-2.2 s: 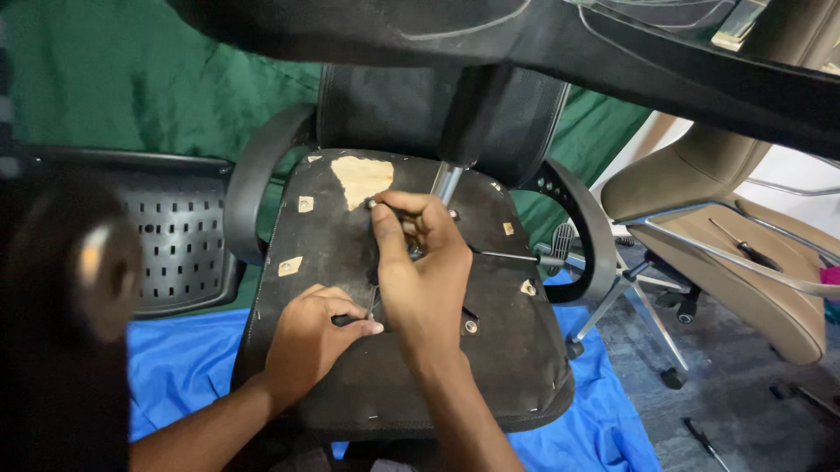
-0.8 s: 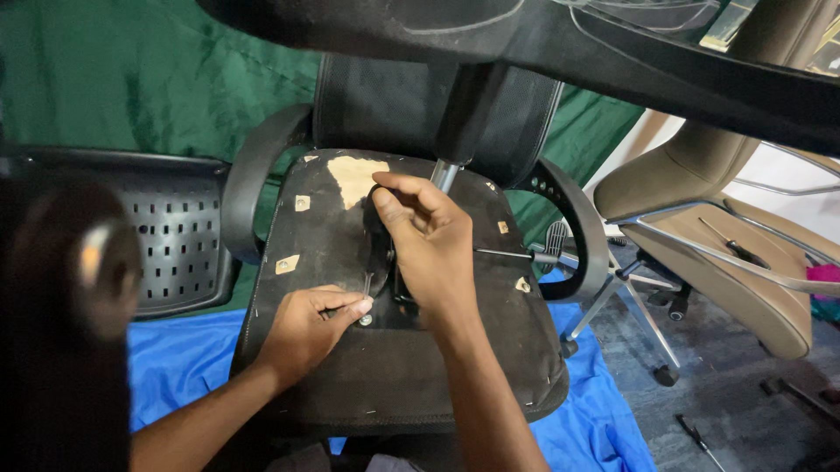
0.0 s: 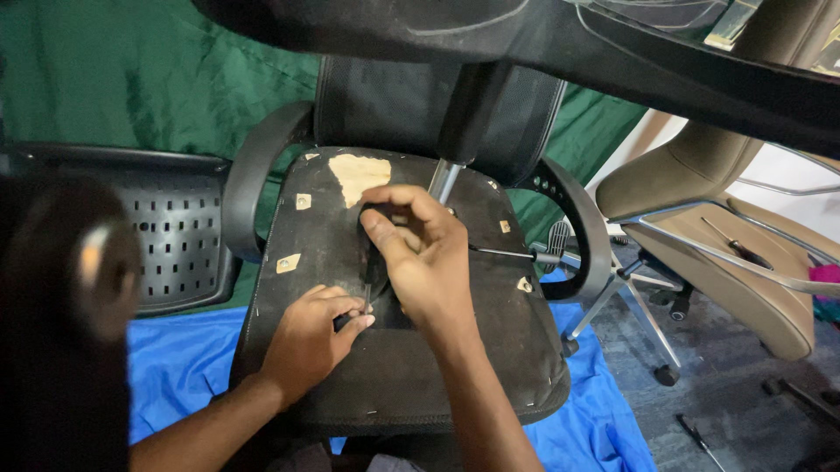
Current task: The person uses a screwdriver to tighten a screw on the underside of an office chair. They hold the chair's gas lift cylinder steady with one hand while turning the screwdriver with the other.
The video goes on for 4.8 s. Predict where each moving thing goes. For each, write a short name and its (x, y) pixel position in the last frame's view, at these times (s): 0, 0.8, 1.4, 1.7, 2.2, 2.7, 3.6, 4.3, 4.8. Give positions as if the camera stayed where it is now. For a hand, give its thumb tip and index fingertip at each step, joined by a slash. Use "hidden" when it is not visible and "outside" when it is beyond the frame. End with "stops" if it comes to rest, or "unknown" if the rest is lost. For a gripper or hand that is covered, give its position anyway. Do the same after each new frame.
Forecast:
black-handled screwdriver: (369, 258) (376, 260) (379, 248) (382, 249) (390, 251) (393, 247) (391, 249) (383, 243) (390, 246)
right hand: (373, 220)/(371, 202) (363, 208)/(381, 203) (351, 216)/(369, 210) (360, 218)/(365, 215) (366, 216)/(368, 210) (373, 214)/(373, 209) (359, 212)/(366, 202) (350, 209)/(362, 203) (359, 210)/(368, 203)

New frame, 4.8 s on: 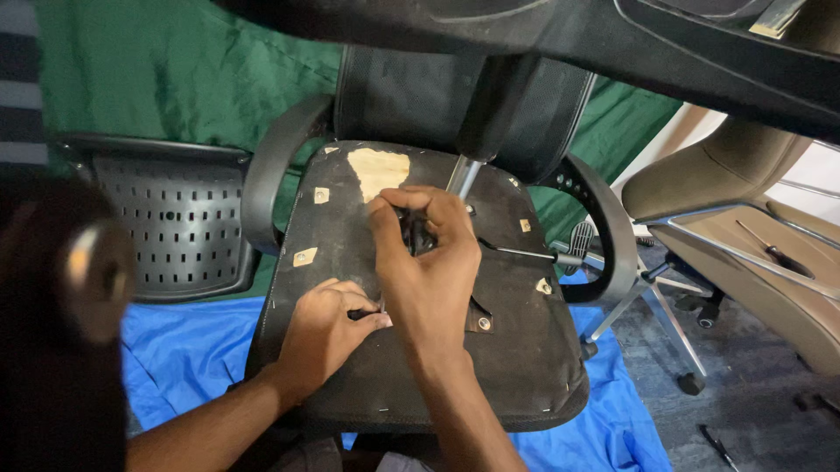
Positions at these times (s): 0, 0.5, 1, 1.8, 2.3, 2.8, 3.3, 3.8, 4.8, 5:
right hand: (379, 203)/(388, 197) (383, 204)/(387, 197) (382, 205)/(387, 195) (370, 202)/(382, 203) (379, 208)/(400, 201) (363, 216)/(360, 207) (384, 205)/(395, 193) (373, 206)/(393, 208) (390, 209)/(394, 195) (371, 205)/(388, 199)

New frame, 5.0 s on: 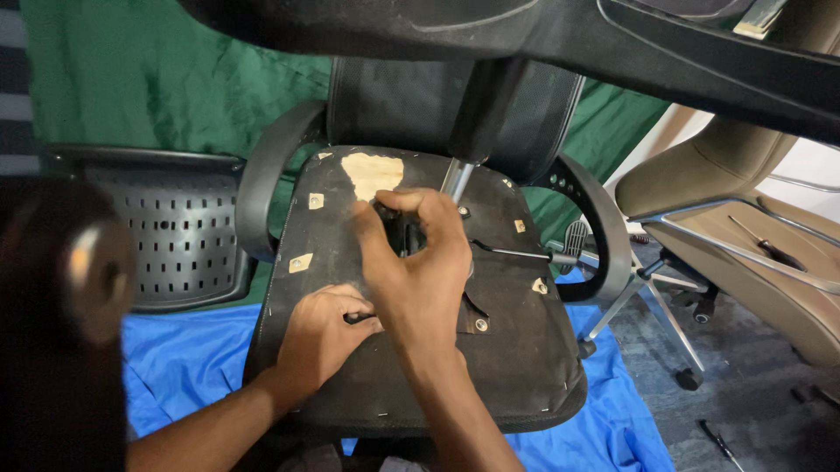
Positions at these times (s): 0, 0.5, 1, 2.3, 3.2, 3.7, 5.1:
black-handled screwdriver: (394, 243) (391, 244) (402, 245) (384, 249) (381, 254) (369, 259) (392, 245)
left hand: (380, 324)/(371, 312) (372, 322)/(370, 318) (375, 322)/(376, 318) (376, 306)/(380, 293) (380, 321)/(376, 313) (378, 321)/(373, 316) (370, 320)/(371, 317)
right hand: (364, 209)/(381, 203) (363, 213)/(378, 206) (372, 215)/(400, 212) (389, 199)/(392, 179) (377, 209)/(385, 205) (366, 214)/(372, 201) (367, 217)/(375, 204)

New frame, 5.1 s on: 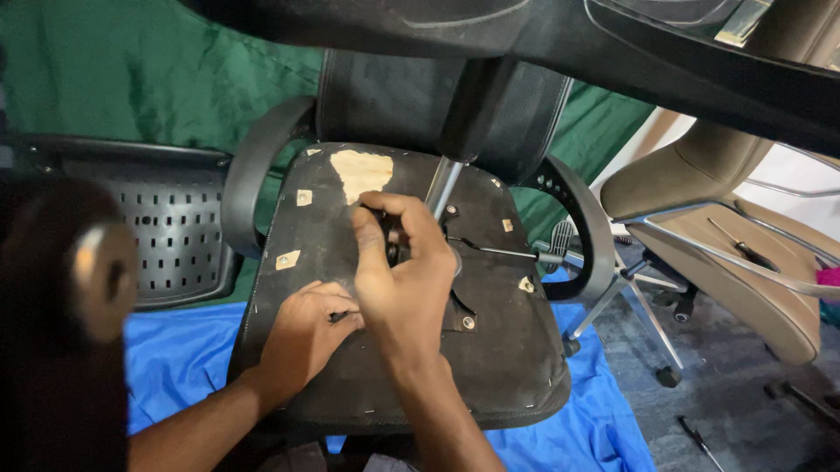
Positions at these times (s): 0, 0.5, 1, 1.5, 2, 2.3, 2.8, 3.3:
black-handled screwdriver: (385, 244) (363, 253) (369, 243) (379, 241) (381, 239) (384, 241) (387, 238) (377, 237)
left hand: (361, 319)/(363, 315) (366, 322)/(364, 321) (362, 319)/(359, 311) (366, 319)/(360, 314) (366, 322)/(364, 315) (368, 320)/(361, 310) (366, 319)/(363, 313) (362, 297)/(363, 291)
right hand: (360, 216)/(368, 203) (359, 219)/(357, 205) (343, 216)/(347, 204) (350, 211)/(370, 194) (356, 209)/(364, 194) (360, 206)/(376, 195) (366, 213)/(368, 194) (390, 197)/(381, 177)

